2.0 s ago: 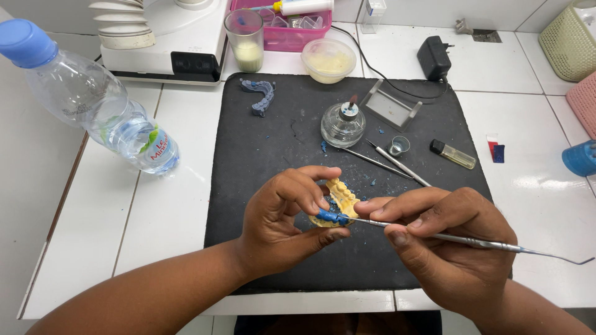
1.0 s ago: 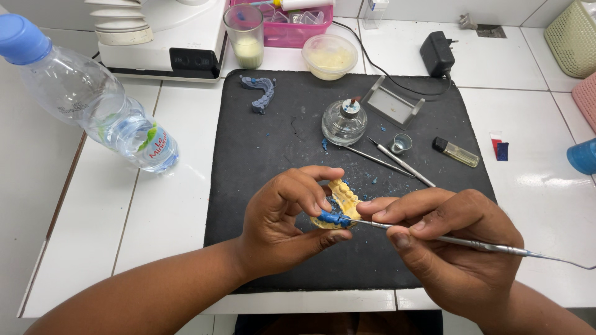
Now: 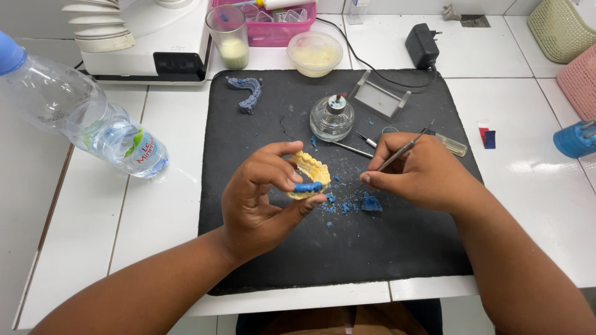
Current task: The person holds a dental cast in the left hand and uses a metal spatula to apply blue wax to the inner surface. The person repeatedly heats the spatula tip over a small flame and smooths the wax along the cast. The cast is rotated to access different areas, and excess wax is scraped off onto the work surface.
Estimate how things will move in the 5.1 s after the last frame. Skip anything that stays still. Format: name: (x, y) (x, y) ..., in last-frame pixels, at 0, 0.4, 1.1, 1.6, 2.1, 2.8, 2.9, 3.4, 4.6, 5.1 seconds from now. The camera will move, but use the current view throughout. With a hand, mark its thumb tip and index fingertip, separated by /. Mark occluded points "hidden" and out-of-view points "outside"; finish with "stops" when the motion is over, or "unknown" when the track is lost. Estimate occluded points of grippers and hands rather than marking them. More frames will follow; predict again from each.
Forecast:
yellow dental cast with blue wax: (309, 177) (311, 174) (316, 178) (313, 178) (318, 183) (323, 185) (323, 184) (326, 183) (322, 192) (321, 198)
double-ended metal wax spatula: (398, 154) (405, 151) (404, 155) (416, 152) (418, 132) (398, 103) (398, 101) (398, 98) (434, 189) (445, 208)
lump of blue wax: (371, 204) (371, 204) (371, 204) (371, 200) (360, 160) (365, 162) stops
left hand: (321, 203)/(291, 184) (320, 198)/(293, 179) (323, 201)/(297, 180) (320, 203)/(296, 179) (321, 208)/(304, 178) (325, 206)/(313, 178) (322, 205)/(312, 178) (321, 204)/(314, 175) (317, 223)/(299, 190) (316, 230)/(297, 199)
right hand: (367, 178)/(381, 176) (374, 179)/(388, 176) (378, 187)/(392, 182) (386, 180)/(398, 175) (383, 149)/(393, 146) (365, 95)/(373, 94) (366, 94)/(374, 92) (368, 91)/(374, 92) (399, 188)/(408, 183) (394, 208)/(406, 202)

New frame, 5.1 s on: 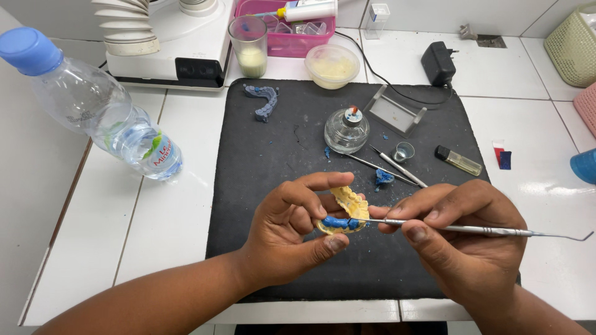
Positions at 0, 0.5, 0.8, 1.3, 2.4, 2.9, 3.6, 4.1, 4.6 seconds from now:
yellow dental cast with blue wax: (346, 211) (345, 214) (345, 215) (346, 216) (344, 218) (345, 219) (346, 222) (345, 231) (344, 233)
double-ended metal wax spatula: (472, 229) (474, 236) (472, 237) (475, 241) (470, 243) (472, 246) (472, 240) (474, 243) (464, 259)
left hand: (339, 243)/(322, 211) (340, 247)/(321, 214) (341, 249)/(321, 215) (343, 251)/(323, 218) (341, 252)/(321, 219) (341, 253)/(320, 222) (341, 255)/(321, 222) (341, 261)/(315, 227) (342, 263)/(318, 234)
right hand: (419, 225)/(432, 220) (414, 231)/(429, 223) (414, 233)/(429, 223) (416, 234)/(431, 226) (413, 237)/(429, 231) (414, 240)/(429, 234) (427, 233)/(442, 229) (432, 237)/(451, 237) (414, 250)/(433, 242)

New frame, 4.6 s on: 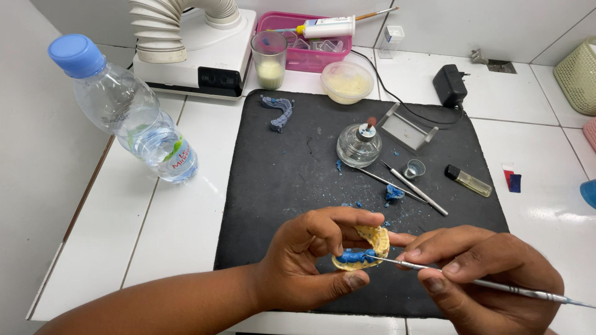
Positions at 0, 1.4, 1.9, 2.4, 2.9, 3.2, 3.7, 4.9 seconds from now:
yellow dental cast with blue wax: (363, 249) (373, 262) (380, 269) (379, 265) (350, 225) (352, 228) (355, 228) (352, 217)
double-ended metal wax spatula: (484, 283) (506, 216) (500, 196) (481, 183) (424, 189) (418, 194) (416, 194) (418, 199)
left hand: (360, 279)/(338, 249) (368, 296)/(347, 265) (371, 305)/(349, 279) (369, 296)/(347, 267) (341, 239)/(332, 206) (344, 241)/(337, 207) (345, 241)/(340, 208) (341, 224)/(343, 195)
right hand: (433, 270)/(453, 264) (472, 207)/(485, 212) (458, 190)/(471, 192) (429, 185)/(438, 184) (388, 207)/(405, 208) (387, 217)/(401, 216) (386, 217)/(398, 217) (393, 217)/(407, 218)

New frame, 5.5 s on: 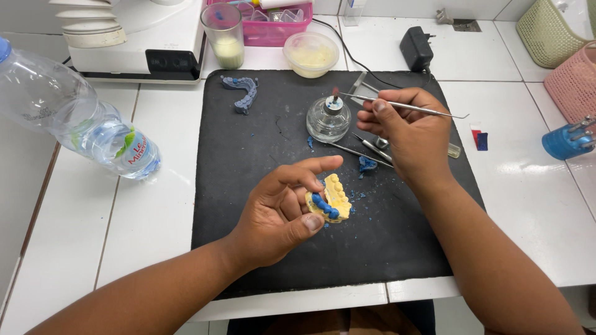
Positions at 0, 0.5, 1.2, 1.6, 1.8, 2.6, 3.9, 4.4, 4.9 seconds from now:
yellow dental cast with blue wax: (329, 200) (329, 198) (317, 184) (317, 193) (318, 195) (317, 202) (318, 203) stops
double-ended metal wax spatula: (402, 105) (396, 105) (401, 133) (425, 200) (430, 207) (432, 217) (435, 219) (439, 219) (439, 227)
left hand: (318, 220)/(317, 190) (322, 224)/(318, 183) (313, 211)/(296, 164) (315, 223)/(297, 171) (315, 227)/(298, 174) (314, 234)/(297, 182) (314, 238)/(299, 185) stops
right hand: (381, 101)/(381, 97) (375, 99)/(374, 98) (383, 133)/(385, 126) (385, 204)/(397, 202) (385, 211)/(396, 210) (386, 218)/(396, 220) (385, 221)/(395, 219) (390, 222)/(401, 221) (401, 228)/(411, 222)

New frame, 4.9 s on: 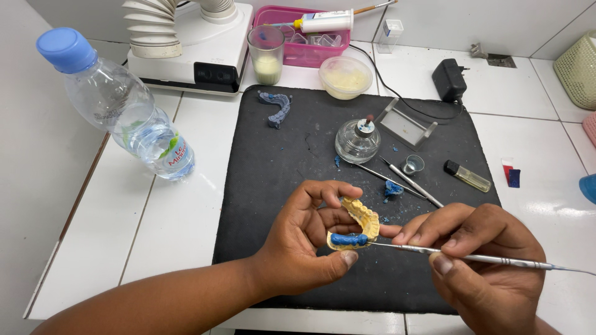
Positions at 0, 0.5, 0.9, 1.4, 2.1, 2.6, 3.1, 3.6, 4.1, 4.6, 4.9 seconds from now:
double-ended metal wax spatula: (482, 259) (481, 259) (479, 260) (478, 261) (420, 200) (412, 205) (413, 205) (416, 199) (447, 171) (432, 143) (429, 144)
left hand: (349, 258)/(338, 204) (351, 260)/(339, 207) (351, 261)/(339, 208) (350, 263)/(338, 209) (350, 260)/(338, 209) (351, 261)/(339, 211) (352, 264)/(340, 213) (351, 263)/(341, 213) (353, 262)/(341, 211) (357, 261)/(349, 212) (356, 263)/(347, 213)
right hand: (441, 256)/(452, 250) (438, 255)/(451, 251) (440, 258)/(452, 251) (438, 256)/(450, 252) (388, 217)/(396, 219) (386, 226)/(392, 224) (386, 225)/(392, 224) (389, 211)/(404, 217) (414, 176)/(420, 179) (409, 132)/(414, 131) (406, 132)/(411, 132)

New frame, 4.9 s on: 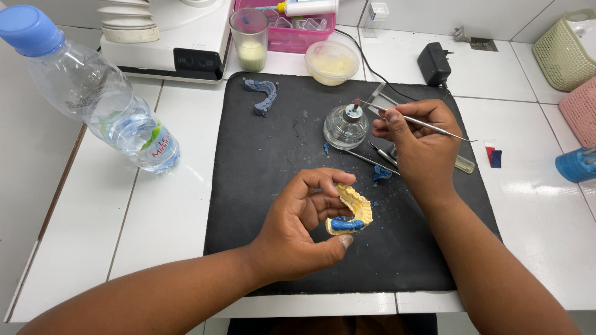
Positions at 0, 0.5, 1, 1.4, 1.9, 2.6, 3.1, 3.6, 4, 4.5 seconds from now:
double-ended metal wax spatula: (417, 122) (432, 125) (470, 225) (472, 232) (468, 243) (465, 247) (467, 248) (472, 238) (473, 239) (475, 201)
left hand: (346, 243)/(336, 193) (345, 236)/(333, 188) (337, 235)/(323, 185) (340, 241)/(326, 189) (341, 244)/(326, 192) (340, 246)/(327, 195) (342, 248)/(329, 196) (341, 246)/(328, 192) (342, 250)/(329, 192) (342, 241)/(323, 197)
right hand: (394, 111)/(399, 111) (408, 114)/(414, 113) (421, 222)/(441, 223) (420, 229)/(441, 226) (413, 241)/(433, 237) (411, 243)/(431, 242) (412, 241)/(432, 243) (428, 234)/(446, 234) (430, 235)/(452, 231) (429, 186)/(448, 184)

